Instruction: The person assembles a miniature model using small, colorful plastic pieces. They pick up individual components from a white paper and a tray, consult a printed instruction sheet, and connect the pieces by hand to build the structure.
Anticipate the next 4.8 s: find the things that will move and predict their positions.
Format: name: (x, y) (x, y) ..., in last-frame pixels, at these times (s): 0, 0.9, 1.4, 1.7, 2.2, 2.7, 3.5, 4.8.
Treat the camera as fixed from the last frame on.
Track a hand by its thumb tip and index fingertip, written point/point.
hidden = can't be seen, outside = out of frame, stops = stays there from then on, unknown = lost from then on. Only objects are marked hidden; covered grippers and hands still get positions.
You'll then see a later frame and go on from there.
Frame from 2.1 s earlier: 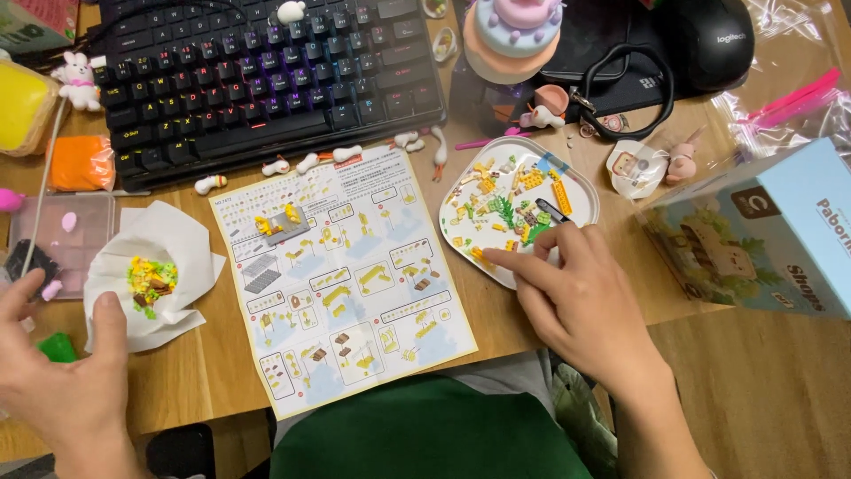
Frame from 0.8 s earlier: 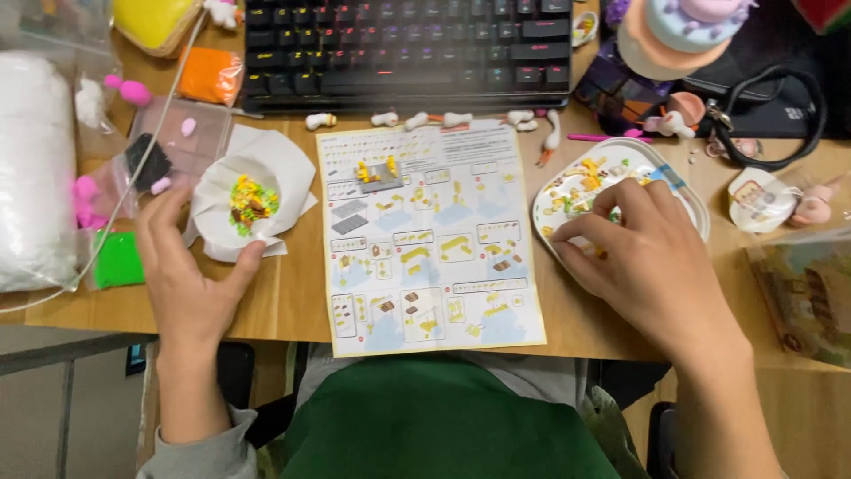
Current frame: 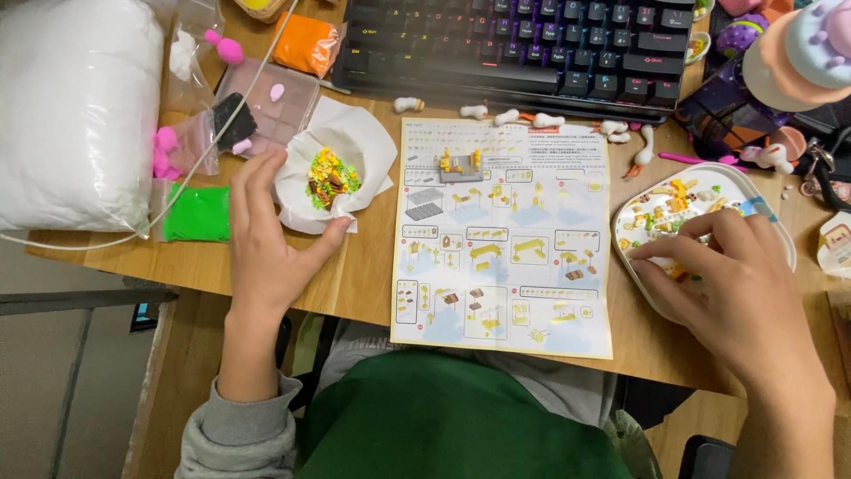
white paper-lined cup of tiny bricks: (331, 173) (328, 176) (328, 174) (329, 174) (327, 178) (351, 197) (510, 304) (533, 184)
left hand: (342, 216)/(280, 157) (355, 225)/(287, 154) (350, 220)/(288, 153) (351, 219)/(291, 151) (348, 218)/(295, 153) (374, 249)/(310, 166) (513, 356)/(515, 265) (530, 244)/(529, 146)
right hand: (643, 266)/(640, 253) (698, 291)/(702, 284) (738, 282)/(729, 263) (710, 271)/(714, 233) (699, 283)/(697, 242) (730, 282)/(720, 264) (744, 325)/(724, 285) (595, 220)/(570, 213)

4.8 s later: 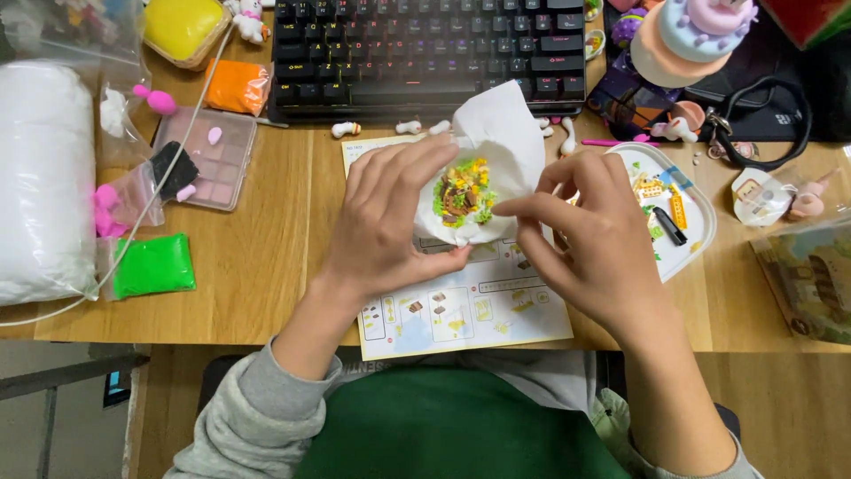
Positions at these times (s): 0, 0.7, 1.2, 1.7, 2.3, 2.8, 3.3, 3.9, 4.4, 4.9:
white paper-lined cup of tiny bricks: (468, 186) (472, 197) (468, 206) (462, 211) (402, 233) (350, 241) (257, 222) (261, 216) (263, 220) (330, 248)
tiny light green piece: hidden hidden hidden hidden (426, 229) (429, 239) (423, 244) (417, 250) (418, 256) hidden
left hand: (474, 242)/(451, 151) (480, 250)/(451, 168) (480, 257)/(460, 174) (478, 263)/(454, 173) (433, 288)/(376, 204) (379, 295)/(305, 223) (290, 261)/(190, 206) (292, 254)/(198, 197) (292, 256)/(200, 201) (360, 296)/(276, 236)
right hand: (523, 210)/(499, 206) (510, 232)/(498, 219) (484, 210)/(492, 209) (469, 209)/(492, 209) (434, 232)/(434, 225) (429, 230)/(441, 227) (431, 246)/(425, 237) (423, 247)/(427, 240) (454, 220)/(448, 217) (379, 254)/(363, 242)

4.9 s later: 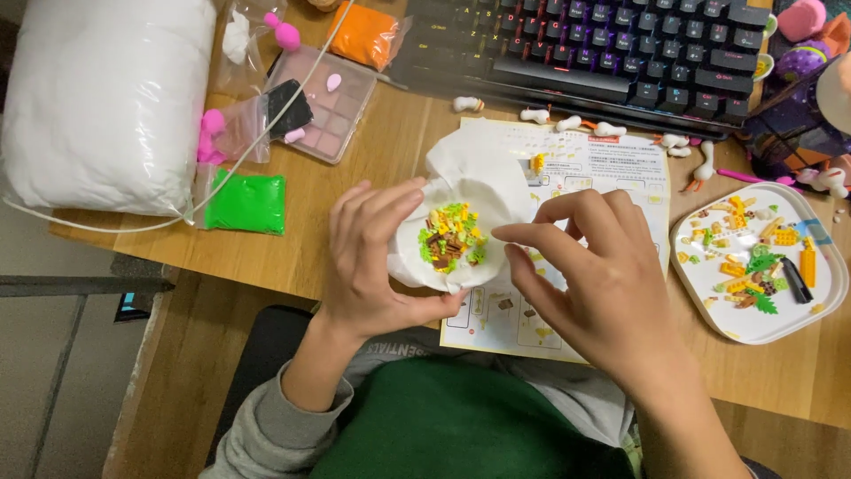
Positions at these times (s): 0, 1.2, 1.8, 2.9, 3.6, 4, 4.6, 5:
white paper-lined cup of tiny bricks: (456, 226) (468, 249) (467, 247) (466, 248) (451, 227) (433, 226) (438, 226) (446, 208)
tiny yellow piece: hidden hidden hidden hidden (533, 202) (550, 199) hidden hidden
left hand: (467, 282)/(414, 203) (496, 296)/(448, 209) (493, 295)/(450, 211) (491, 293)/(453, 215) (465, 285)/(410, 201) (451, 274)/(391, 199) (469, 266)/(417, 189) (462, 251)/(411, 181)
right hand: (512, 245)/(502, 229) (489, 231)/(492, 216) (493, 230)/(487, 216) (487, 238)/(487, 227) (538, 201)/(545, 198) (554, 220)/(558, 213) (466, 220)/(472, 219) (482, 211)/(485, 200)

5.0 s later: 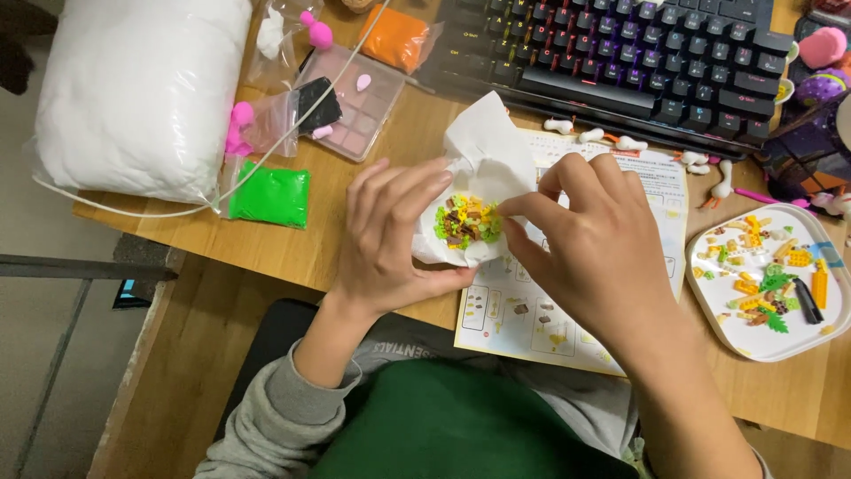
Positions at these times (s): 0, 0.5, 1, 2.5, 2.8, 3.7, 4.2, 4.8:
white paper-lined cup of tiny bricks: (472, 210) (474, 213) (478, 219) (472, 226) (470, 228) (488, 231) (403, 177) (401, 171)
tiny yellow piece: hidden hidden hidden hidden hidden (515, 208) (614, 231) (596, 222)
left hand: (483, 254)/(441, 182) (486, 261)/(442, 186) (491, 271)/(444, 189) (497, 271)/(461, 196) (500, 271)/(462, 195) (497, 282)/(454, 201) (416, 223)/(344, 143) (417, 211)/(350, 135)
right hand: (507, 215)/(510, 205) (522, 227)/(506, 210) (525, 239)/(492, 211) (480, 211)/(483, 197) (471, 207)/(479, 207) (518, 209)/(521, 215) (625, 217)/(607, 237) (603, 221)/(605, 232)

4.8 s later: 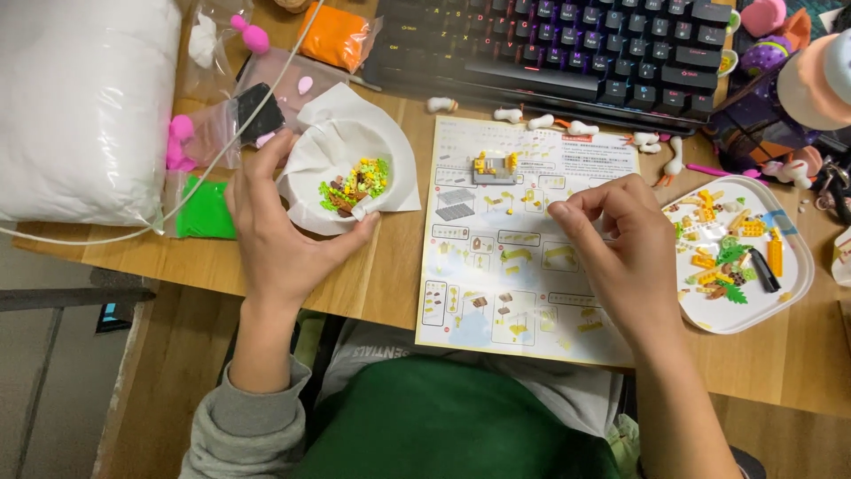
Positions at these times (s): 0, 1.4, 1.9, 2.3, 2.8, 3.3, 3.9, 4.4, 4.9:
white paper-lined cup of tiny bricks: (348, 173) (360, 185) (418, 211) (405, 204) (343, 180) (343, 173) (342, 175) (343, 178) (348, 179)
tiny yellow piece: (552, 209) (510, 211) (510, 211) (510, 211) hidden hidden hidden hidden hidden
left hand: (371, 213)/(288, 141) (384, 231)/(296, 162) (435, 265)/(365, 194) (421, 258)/(351, 184) (365, 221)/(305, 148) (370, 219)/(318, 149) (372, 220)/(317, 149) (375, 221)/(321, 151) (381, 230)/(323, 153)
right hand: (558, 207)/(562, 218) (538, 219)/(532, 202) (468, 241)/(461, 225) (581, 240)/(578, 221) (835, 303)/(825, 285) (794, 301)/(780, 278) (773, 291)/(756, 269) (762, 292)/(744, 269) (702, 293)/(696, 283)

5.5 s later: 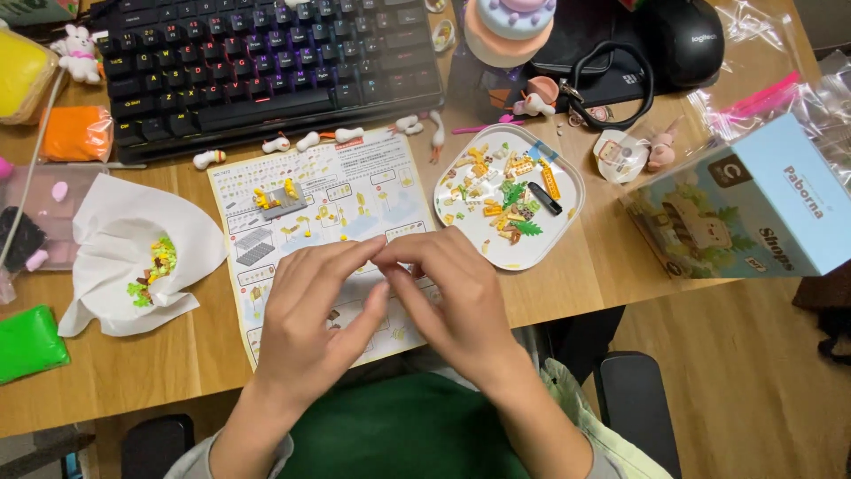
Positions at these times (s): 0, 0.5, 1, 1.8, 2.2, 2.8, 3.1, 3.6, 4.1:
tiny pale printed piece: (379, 255) (376, 266) (263, 262) (202, 274) (269, 302) (266, 302) (266, 302) hidden hidden
left hand: (379, 283)/(379, 246) (368, 275)/(367, 264) (253, 271)/(251, 262) (202, 280)/(198, 273) (272, 310)/(252, 300) (238, 323)/(205, 300) (211, 292)/(202, 280) (262, 252)/(281, 242) (329, 252)/(342, 244)
right hand: (389, 267)/(382, 261) (404, 270)/(393, 256) (523, 221)/(520, 211) (399, 250)/(399, 243) (292, 308)/(281, 296) (392, 246)/(383, 231) (516, 226)/(515, 208) (538, 247)/(531, 234) (525, 255)/(517, 242)

